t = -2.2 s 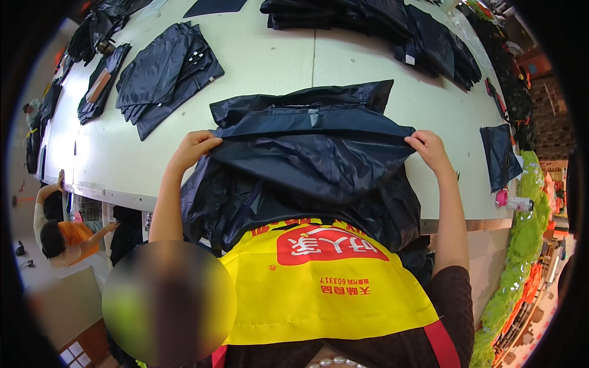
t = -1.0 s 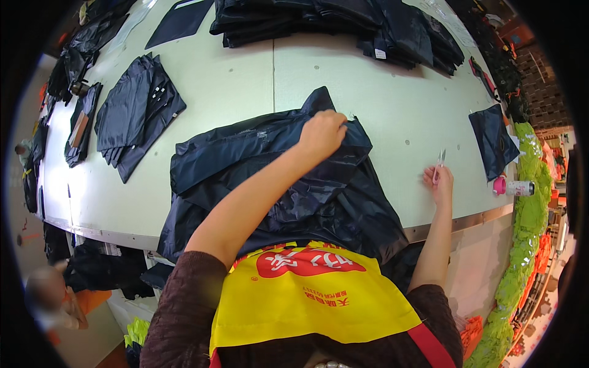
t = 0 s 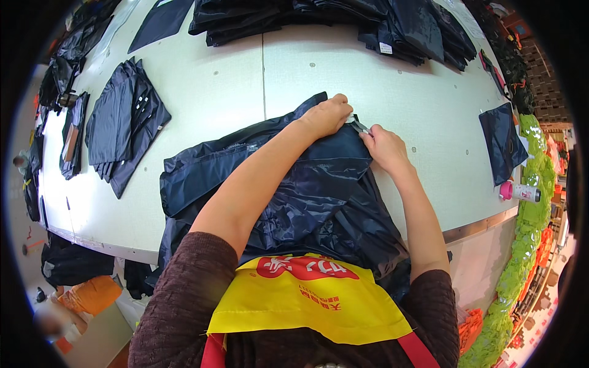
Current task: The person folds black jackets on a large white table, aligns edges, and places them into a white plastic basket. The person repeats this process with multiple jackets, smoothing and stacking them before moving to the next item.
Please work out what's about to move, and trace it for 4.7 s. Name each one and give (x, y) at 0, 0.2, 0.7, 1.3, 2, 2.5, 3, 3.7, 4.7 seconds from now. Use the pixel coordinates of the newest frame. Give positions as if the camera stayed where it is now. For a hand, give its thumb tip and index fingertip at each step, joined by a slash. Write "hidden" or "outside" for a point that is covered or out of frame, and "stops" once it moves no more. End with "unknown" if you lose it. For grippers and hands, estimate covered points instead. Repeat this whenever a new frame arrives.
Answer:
dark navy jacket: (293, 189) (292, 188) (292, 195) (252, 203) (238, 216) (257, 212) (245, 205) (246, 207) (251, 219)
pink thread snips: (363, 130) (363, 129) (361, 122) (404, 156) (336, 128) (409, 168) stops
left hand: (346, 116)/(346, 114) (347, 119)/(346, 116) (351, 119)/(348, 115) (167, 175)/(169, 178) (170, 190)/(170, 181) (185, 206)/(160, 191) (304, 210)/(300, 182) (192, 208)/(174, 211) (256, 197)/(244, 171)
right hand: (363, 134)/(375, 140) (362, 133)/(374, 139) (362, 123)/(371, 129) (403, 157)/(398, 162) (337, 138)/(344, 137) (385, 168)/(392, 167) (302, 189)/(296, 165) (268, 203)/(260, 181) (258, 191)/(249, 165)

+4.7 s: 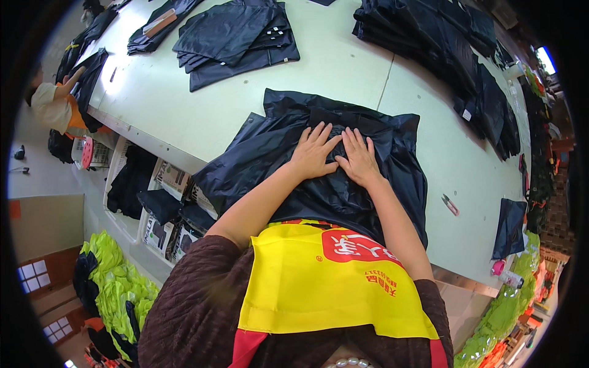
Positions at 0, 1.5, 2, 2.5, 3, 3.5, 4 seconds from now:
dark navy jacket: (318, 179) (329, 180) (329, 180) (329, 178) (330, 174) (334, 171) (335, 168)
left hand: (335, 163)/(338, 136) (333, 169)/(334, 164) (337, 161)/(336, 159) (335, 161)/(333, 156) (340, 157)/(340, 148) (345, 150)/(347, 140) (345, 141)/(353, 131)
right hand: (338, 159)/(344, 135) (351, 178)/(352, 169) (349, 175)/(351, 168) (351, 168)/(352, 161) (354, 154)/(354, 149) (353, 149)/(353, 142) (358, 136)/(359, 134)

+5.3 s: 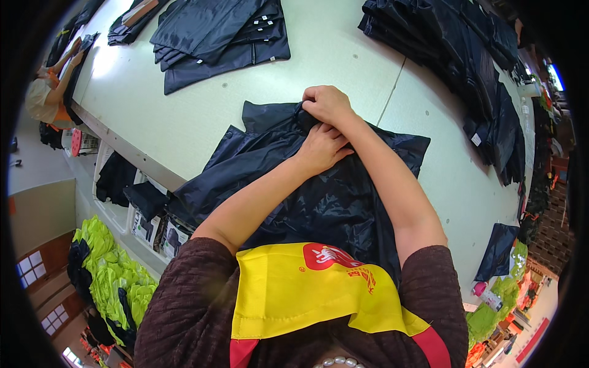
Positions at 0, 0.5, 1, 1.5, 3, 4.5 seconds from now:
left hand: (347, 148)/(352, 135) (349, 140)/(350, 128) (371, 149)/(383, 144) (381, 152)/(385, 142) (320, 140)/(326, 123) (388, 142)/(384, 138)
right hand: (307, 104)/(308, 105) (359, 118)/(359, 115) (387, 138)/(388, 134) (399, 138)/(400, 137) (387, 133)/(388, 131) (406, 144)/(406, 144)

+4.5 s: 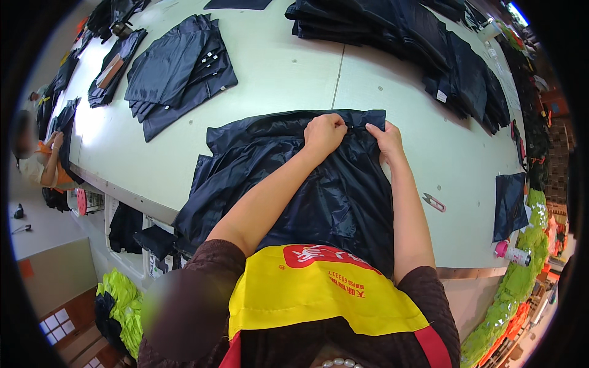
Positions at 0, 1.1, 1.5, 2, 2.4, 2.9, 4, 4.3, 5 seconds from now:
dark navy jacket: (308, 189) (297, 184) (297, 188) (298, 185) (296, 208) (285, 205) (292, 163) (287, 150) (280, 160)
pink thread snips: (434, 202) (433, 199) (424, 205) hidden hidden hidden hidden (240, 259) (254, 255)
left hand: (345, 128)/(341, 127) (224, 178)/(216, 172) (224, 186)/(222, 182) (227, 195)/(206, 181) (214, 225)/(209, 216) (55, 162)/(63, 127) (209, 194)/(205, 189) (250, 216)/(240, 196) (179, 185)/(171, 192)
right hand: (367, 125)/(368, 125) (439, 202)/(443, 193) (433, 193)/(434, 189) (385, 202)/(400, 187) (386, 217)/(393, 207) (525, 239)/(517, 217) (340, 221)/(337, 209) (277, 218)/(266, 208) (304, 200)/(298, 193)

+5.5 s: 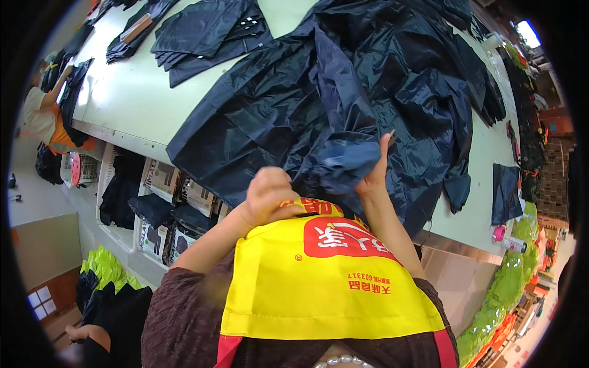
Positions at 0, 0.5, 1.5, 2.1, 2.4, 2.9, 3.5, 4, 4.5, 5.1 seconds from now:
dark navy jacket: (350, 106) (350, 116) (341, 119) (341, 119) (340, 121) (342, 123) (344, 124) (343, 125) (344, 126) (341, 118)
pink thread snips: (391, 138) (388, 144) (383, 159) (344, 195) (396, 183) (356, 189) (367, 179) (367, 172) (361, 172) (360, 152)
left hand: (299, 195)/(298, 185) (336, 171)/(337, 164) (327, 158)/(330, 166) (334, 163)/(335, 173) (332, 162)/(336, 171) (341, 170)/(343, 180) (334, 163)/(343, 172) (336, 161)/(342, 170) (338, 160)/(345, 168) (330, 205)/(341, 190)
right hand: (387, 134)/(354, 131) (377, 137)/(364, 144) (360, 165)/(356, 155) (354, 181)/(354, 171) (369, 182)/(370, 176) (353, 188)/(356, 180) (370, 188)/(376, 175) (369, 184)/(374, 170) (364, 183)/(369, 172) (355, 157)/(359, 157)

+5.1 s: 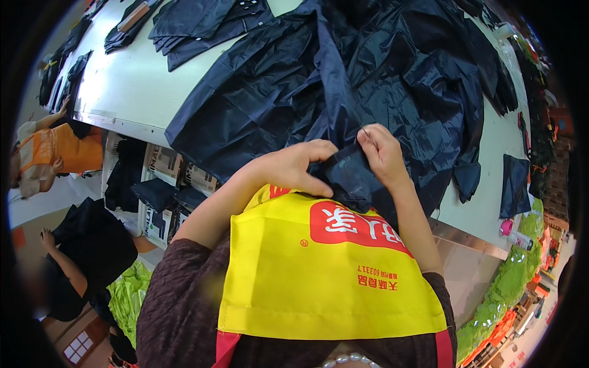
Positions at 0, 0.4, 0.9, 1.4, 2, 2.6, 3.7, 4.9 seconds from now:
dark navy jacket: (345, 97) (341, 88) (332, 86) (333, 85) (329, 80) (348, 78) (352, 95) (316, 74)
pink thread snips: (365, 132) (375, 131) (386, 130) (395, 128) (349, 114) (286, 100) hidden (388, 148)
left hand: (332, 188)/(344, 173) (322, 123)/(310, 120) (298, 111)/(291, 107) (323, 148)/(326, 135) (195, 124)/(186, 122) (276, 135)/(274, 115) (117, 119)/(125, 112) (341, 137)/(343, 118)
right hand: (360, 137)/(364, 137) (331, 169)/(350, 162) (336, 146)/(338, 143) (397, 135)/(398, 136) (330, 189)/(331, 178) (273, 114)/(273, 98) (400, 160)/(399, 157) (369, 150)/(378, 134)

